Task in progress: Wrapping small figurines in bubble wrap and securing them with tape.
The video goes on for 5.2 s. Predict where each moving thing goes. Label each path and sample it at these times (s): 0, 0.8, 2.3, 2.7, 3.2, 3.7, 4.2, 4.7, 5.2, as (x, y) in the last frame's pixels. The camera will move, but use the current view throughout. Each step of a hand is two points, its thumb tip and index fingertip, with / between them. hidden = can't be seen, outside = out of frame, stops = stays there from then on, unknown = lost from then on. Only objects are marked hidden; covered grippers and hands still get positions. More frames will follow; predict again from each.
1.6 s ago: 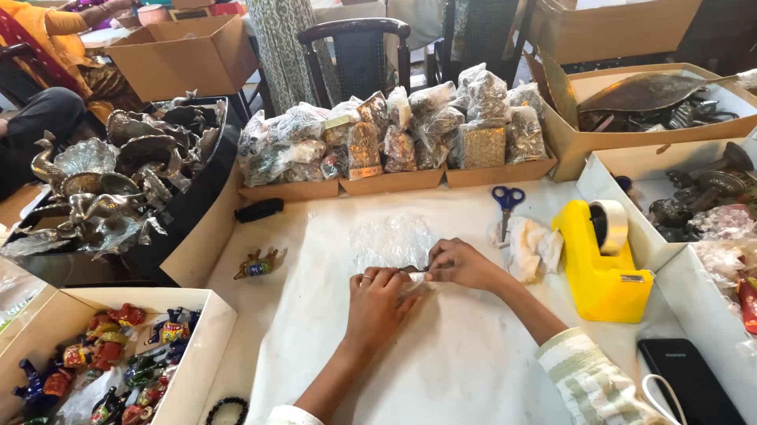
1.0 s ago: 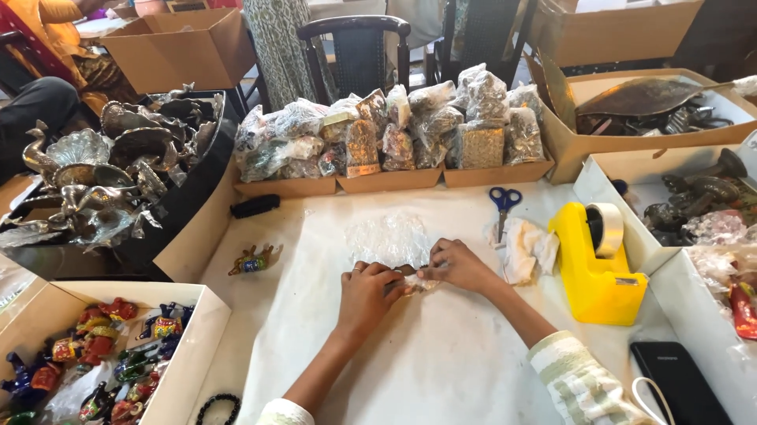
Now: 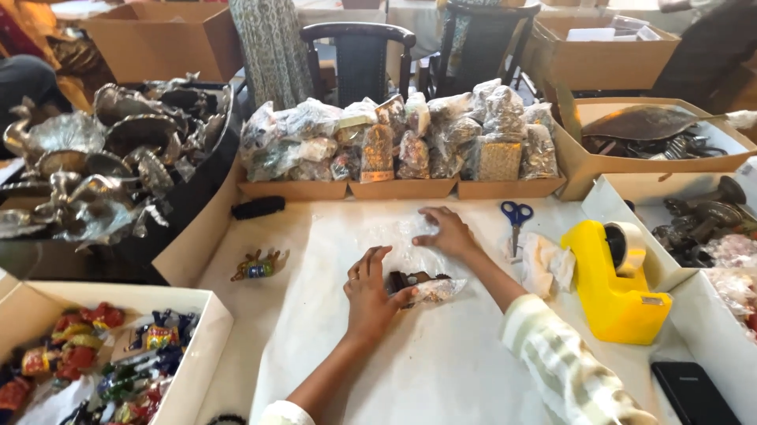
dark figurine with bubble wrap: (423, 276) (420, 280) (419, 287) (406, 287) (425, 287) (425, 287) (426, 285) (428, 283) (421, 284)
left hand: (416, 294)/(387, 248) (411, 293)/(390, 260) (410, 296)/(370, 238) (401, 297)/(397, 292) (407, 312)/(404, 306) (407, 314)/(405, 304) (408, 310)/(406, 302) (407, 305)/(404, 298) (402, 311)/(401, 303)
right hand: (413, 243)/(421, 211) (425, 253)/(418, 254) (416, 267)/(412, 265) (421, 303)/(414, 296) (469, 320)/(452, 310) (656, 299)/(650, 293) (660, 303)/(665, 291) (667, 318)/(657, 312) (645, 316)/(657, 324)

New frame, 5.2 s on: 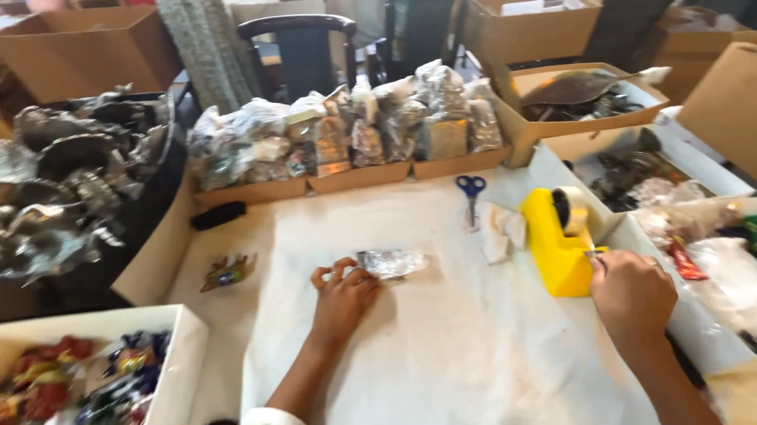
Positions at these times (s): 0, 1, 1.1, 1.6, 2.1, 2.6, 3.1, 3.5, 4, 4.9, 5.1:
dark figurine with bubble wrap: (392, 262) (394, 267) (391, 267) (393, 266) (394, 269) (399, 264) (394, 240) (418, 258) (416, 269) (414, 260) (421, 255)
left hand: (376, 290)/(375, 283) (377, 292)/(373, 286) (379, 292)/(375, 287) (377, 291)/(373, 287) (392, 288)/(376, 281) (384, 283)/(383, 270) (379, 249)/(378, 235) (411, 244)/(405, 235) (407, 251)/(408, 239) (418, 254)/(414, 247) (422, 257)/(418, 248)
right hand: (595, 262)/(606, 267) (408, 289)/(418, 238) (395, 281)/(412, 229) (398, 286)/(413, 236) (396, 253)/(396, 224) (400, 250)/(393, 251) (420, 257)/(408, 242) (423, 240)/(424, 239) (425, 247)/(422, 255) (423, 239)/(418, 242) (521, 216)/(523, 209)

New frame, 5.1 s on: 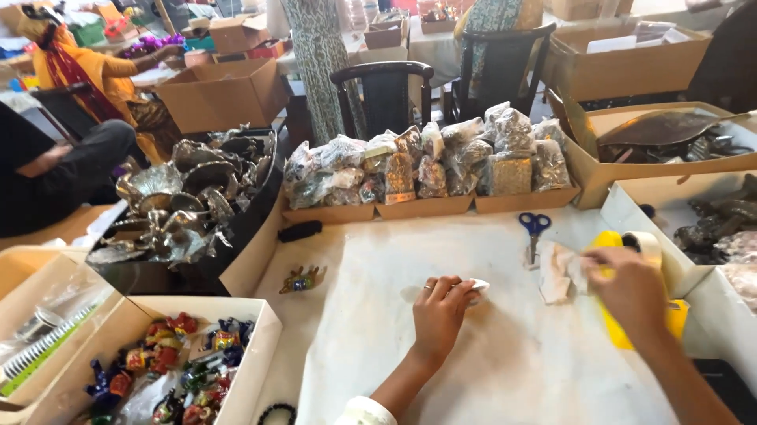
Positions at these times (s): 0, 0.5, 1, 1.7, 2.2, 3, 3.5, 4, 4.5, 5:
dark figurine with bubble wrap: (473, 289) (470, 305) (468, 290) stops
left hand: (474, 292)/(470, 282) (491, 329)/(490, 320) (484, 320)/(483, 312) (481, 322)/(482, 313) (481, 321)/(481, 312) (464, 331)/(466, 321) stops
right hand: (585, 263)/(588, 257) (666, 289)/(671, 302) (703, 316)/(691, 311) (675, 325)/(678, 329) (701, 344)/(707, 349) (481, 304)/(480, 295) (487, 319)/(485, 311) (484, 329)/(481, 319) (476, 327)/(474, 317) (471, 325)/(470, 314)

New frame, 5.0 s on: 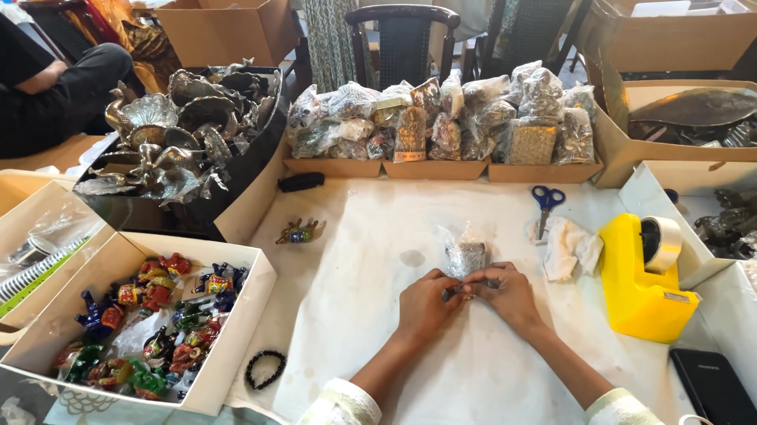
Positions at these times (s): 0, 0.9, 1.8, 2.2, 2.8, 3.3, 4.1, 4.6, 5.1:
dark figurine with bubble wrap: (466, 255) (464, 253) (466, 256) (466, 263) (467, 259) (470, 258) (462, 258) (439, 258) (450, 276)
left hand: (466, 295)/(462, 288) (463, 293)/(446, 265) (460, 296)/(454, 275) (465, 301)/(440, 269) (486, 314)/(471, 269) (481, 310)/(454, 267) (473, 300)/(446, 258) (441, 268)/(434, 243) (442, 283)/(445, 247)
right hand: (467, 289)/(467, 279) (461, 285)/(459, 275) (460, 283)/(468, 253) (471, 268)/(486, 247) (492, 253)/(491, 243) (481, 261)/(489, 241) (465, 270)/(471, 243) (469, 275)/(469, 231) (466, 271)/(463, 255)

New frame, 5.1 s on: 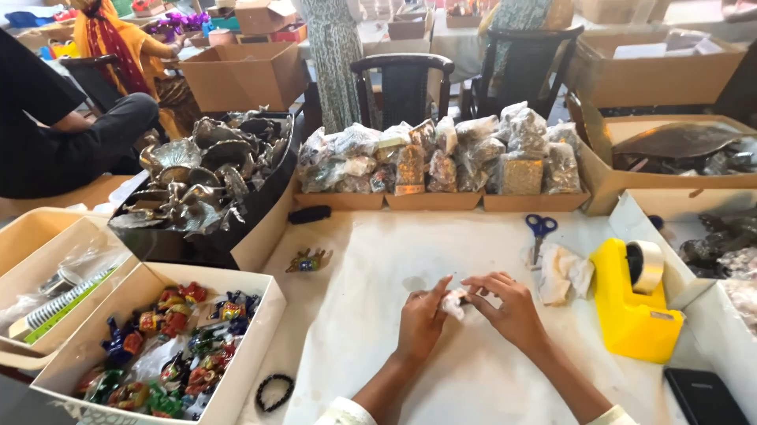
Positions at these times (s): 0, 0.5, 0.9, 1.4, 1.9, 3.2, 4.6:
dark figurine with bubble wrap: (454, 302) (446, 285) (457, 297) (455, 292) (451, 292) (457, 287) (455, 283)
left hand: (447, 309)/(448, 275) (450, 300)/(450, 282) (446, 294)/(456, 290) (450, 286)/(457, 292) (445, 284)/(443, 287) (451, 310)/(447, 274) (445, 318)/(457, 283)
right hand: (469, 298)/(466, 282) (463, 314)/(468, 264) (467, 293)/(463, 278) (467, 284)/(459, 279) (457, 286)/(451, 278) (463, 278)/(456, 271) (469, 286)/(471, 273)

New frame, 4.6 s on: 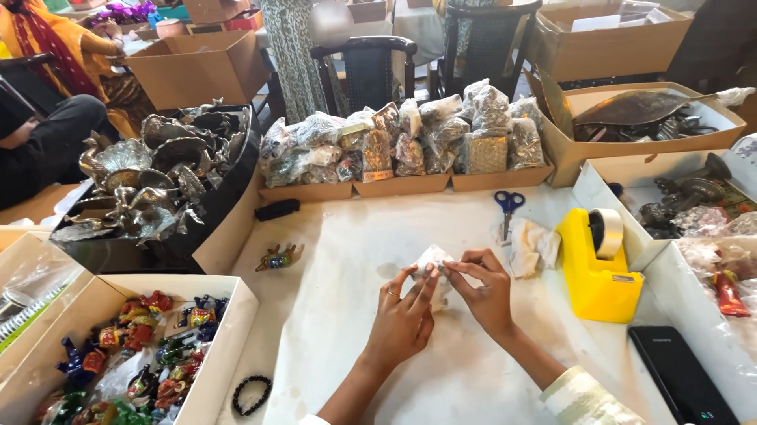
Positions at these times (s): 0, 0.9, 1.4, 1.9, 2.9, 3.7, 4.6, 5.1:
left hand: (425, 308)/(434, 271) (428, 281)/(396, 239) (423, 279)/(418, 249) (420, 275)/(420, 262) (421, 280)/(423, 266) (428, 275)/(427, 263) (415, 275)/(414, 262) (415, 280)/(415, 263)
right hand: (448, 272)/(448, 258) (442, 280)/(441, 270) (441, 284)/(440, 273) (442, 289)/(435, 274) (618, 253)/(621, 259) (642, 287)/(654, 287) (453, 265)/(445, 265) (424, 274)/(453, 255)

